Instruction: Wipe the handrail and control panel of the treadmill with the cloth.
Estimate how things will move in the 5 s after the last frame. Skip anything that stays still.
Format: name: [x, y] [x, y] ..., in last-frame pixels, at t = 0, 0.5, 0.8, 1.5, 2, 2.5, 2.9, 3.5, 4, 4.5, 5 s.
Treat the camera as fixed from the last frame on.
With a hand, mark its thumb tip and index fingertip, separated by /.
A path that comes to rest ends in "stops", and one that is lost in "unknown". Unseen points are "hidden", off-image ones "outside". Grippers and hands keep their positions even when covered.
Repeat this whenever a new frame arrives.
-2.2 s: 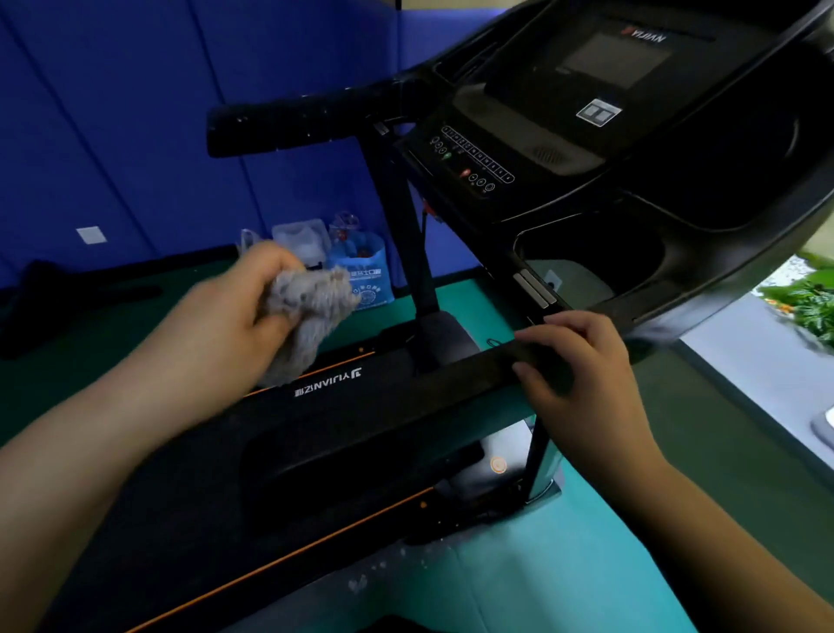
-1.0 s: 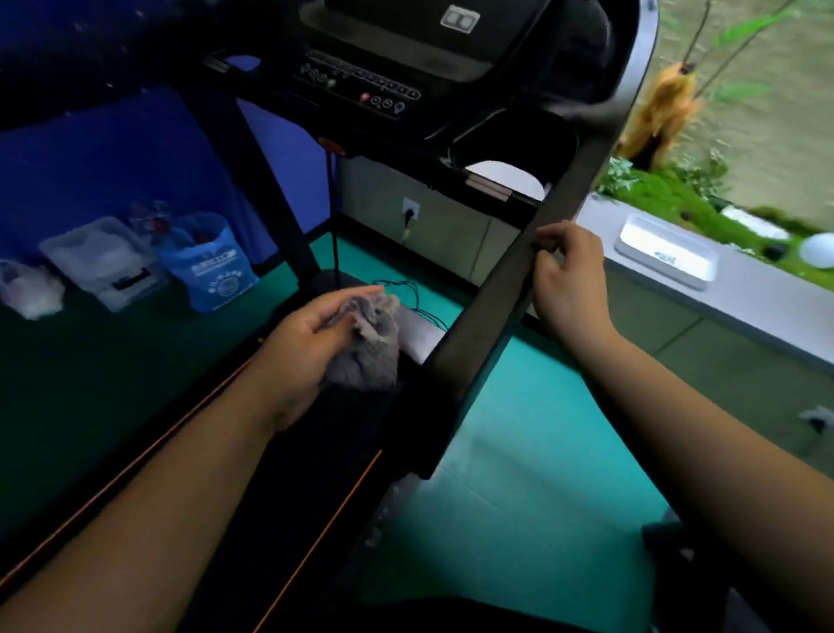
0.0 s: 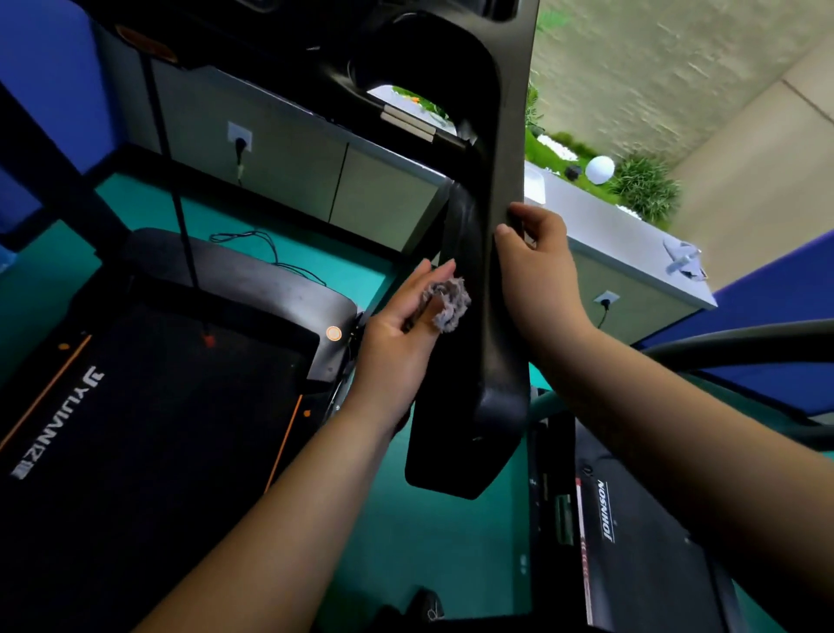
gray cleaning cloth: [447, 303] [453, 186] [454, 217] [449, 253] [448, 444] [429, 493] [476, 454] [453, 474] [408, 397] [426, 333] [440, 291]
left hand: [454, 299]/[457, 260] [457, 190]/[453, 177] [443, 222]/[445, 213] [440, 267]/[449, 233] [428, 451]/[440, 413] [459, 503]/[435, 469] [486, 465]/[436, 424] [442, 481]/[383, 451] [398, 398]/[415, 364] [427, 324]/[392, 296] [440, 285]/[439, 262]

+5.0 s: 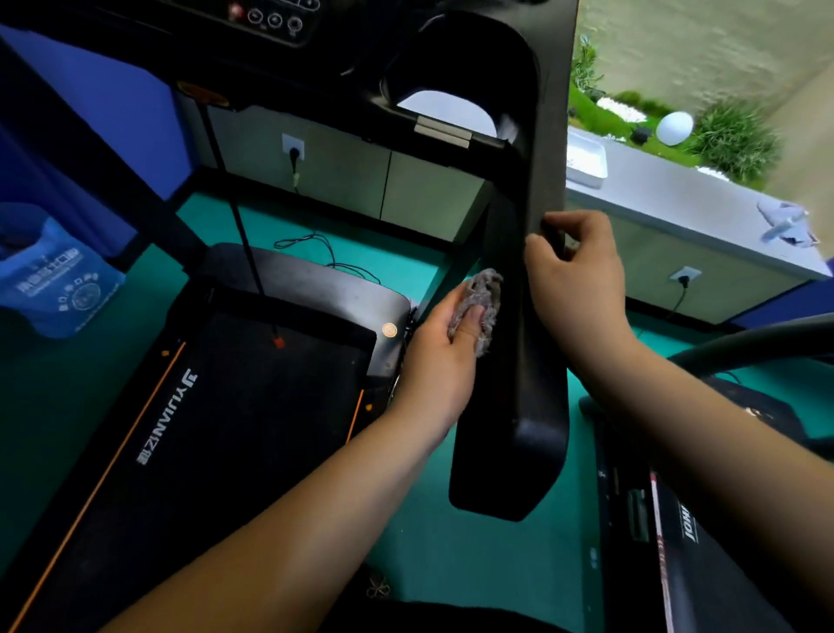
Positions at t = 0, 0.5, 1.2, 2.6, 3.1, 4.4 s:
gray cleaning cloth: [478, 308] [492, 211] [460, 176] [421, 152] [449, 148] [536, 33]
left hand: [477, 304]/[476, 278] [490, 218]/[493, 204] [451, 185]/[468, 170] [379, 163]/[415, 110] [409, 163]/[455, 121] [522, 62]/[562, 9]
right hand: [535, 232]/[546, 216] [520, 218]/[547, 209] [520, 219]/[556, 196] [516, 169]/[559, 159] [512, 169]/[558, 154] [513, 160]/[555, 149]

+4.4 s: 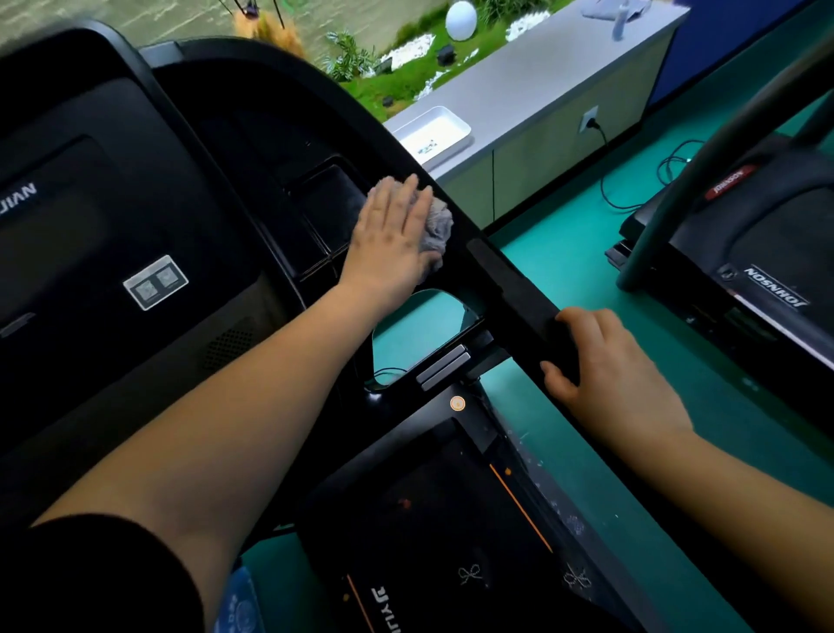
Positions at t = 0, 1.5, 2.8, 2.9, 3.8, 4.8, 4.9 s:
gray cleaning cloth: [420, 221] [383, 339] [448, 352] [474, 330] [475, 382] [329, 447] [360, 427]
left hand: [432, 249]/[419, 186] [387, 386]/[388, 372] [444, 356]/[436, 328] [471, 341]/[464, 313] [477, 379]/[487, 381] [361, 468]/[338, 441] [386, 458]/[369, 424]

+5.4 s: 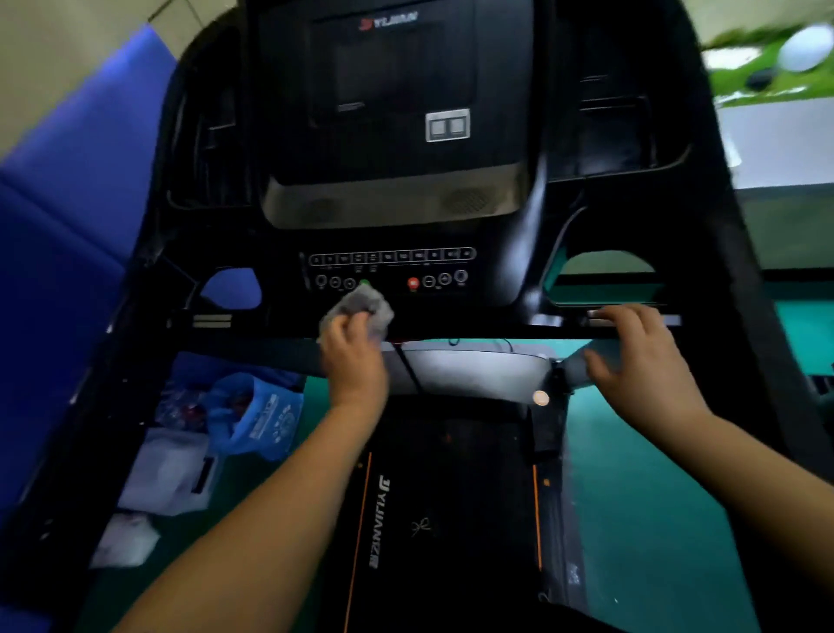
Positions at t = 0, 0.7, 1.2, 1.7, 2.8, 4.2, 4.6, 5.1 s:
gray cleaning cloth: [358, 315] [260, 295] [289, 246] [369, 264] [298, 305] [249, 210] [170, 209] [166, 216]
left hand: [372, 345]/[366, 323] [273, 319]/[262, 306] [306, 275]/[291, 240] [382, 296]/[379, 256] [308, 327]/[299, 301] [247, 224]/[244, 205] [186, 229]/[170, 200] [179, 242]/[162, 203]
right hand: [591, 359]/[600, 319] [510, 307]/[568, 272] [511, 310]/[568, 274] [510, 311]/[567, 278] [505, 306]/[556, 267] [331, 230]/[330, 200] [318, 227]/[327, 207] [317, 227]/[329, 208]

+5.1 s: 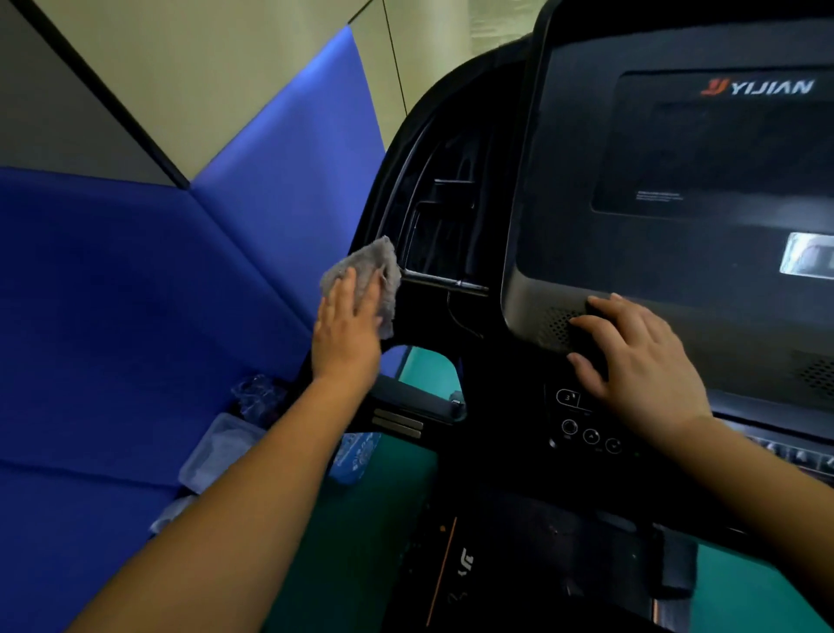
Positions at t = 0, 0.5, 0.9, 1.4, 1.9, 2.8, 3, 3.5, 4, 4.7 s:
gray cleaning cloth: [366, 282] [461, 345] [356, 277] [353, 319] [378, 251] [275, 483] [247, 544] outside outside [338, 449]
left hand: [372, 314]/[366, 266] [457, 390]/[469, 340] [348, 286]/[345, 274] [351, 324]/[326, 287] [376, 251]/[349, 217] [278, 492]/[240, 452] [250, 556]/[208, 510] outside outside/[189, 629] [329, 485]/[350, 453]
right hand: [575, 354]/[584, 322] [575, 353]/[584, 321] [574, 352]/[583, 321] [575, 353]/[584, 320] [575, 352]/[583, 320] [582, 371]/[585, 325] [584, 386]/[586, 330] [575, 384]/[570, 332] [581, 380]/[587, 328] [584, 384]/[588, 327]

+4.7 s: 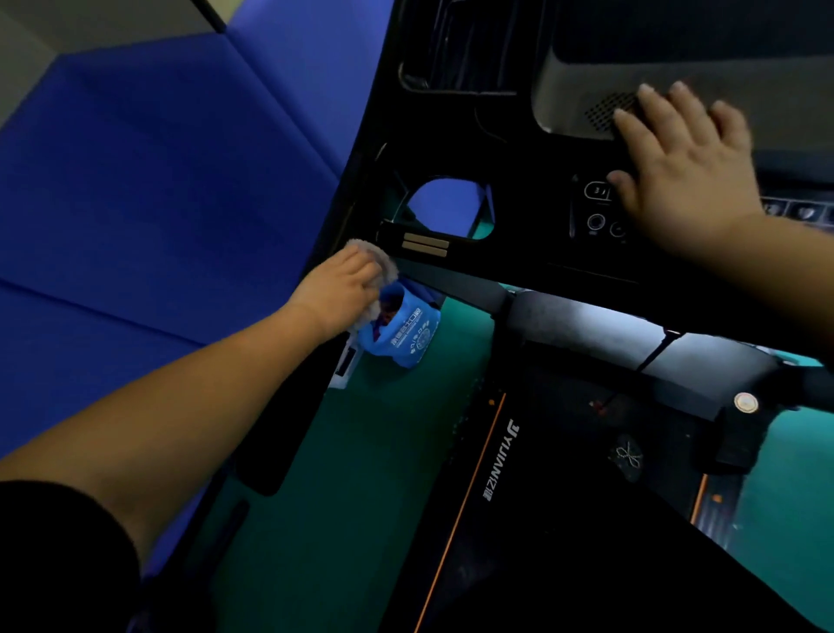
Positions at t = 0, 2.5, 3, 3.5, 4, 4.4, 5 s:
gray cleaning cloth: [373, 271] [396, 248] [514, 283] [503, 181] [474, 77] [384, 85] outside
left hand: [365, 300]/[384, 278] [375, 246]/[394, 255] [499, 277]/[515, 294] [524, 201]/[493, 167] [475, 89]/[470, 59] [386, 94]/[365, 65] outside
right hand: [615, 167]/[630, 106] [622, 174]/[634, 110] [620, 174]/[631, 113] [622, 174]/[633, 115] [626, 178]/[633, 123] [609, 163]/[623, 106] [555, 138]/[584, 99]

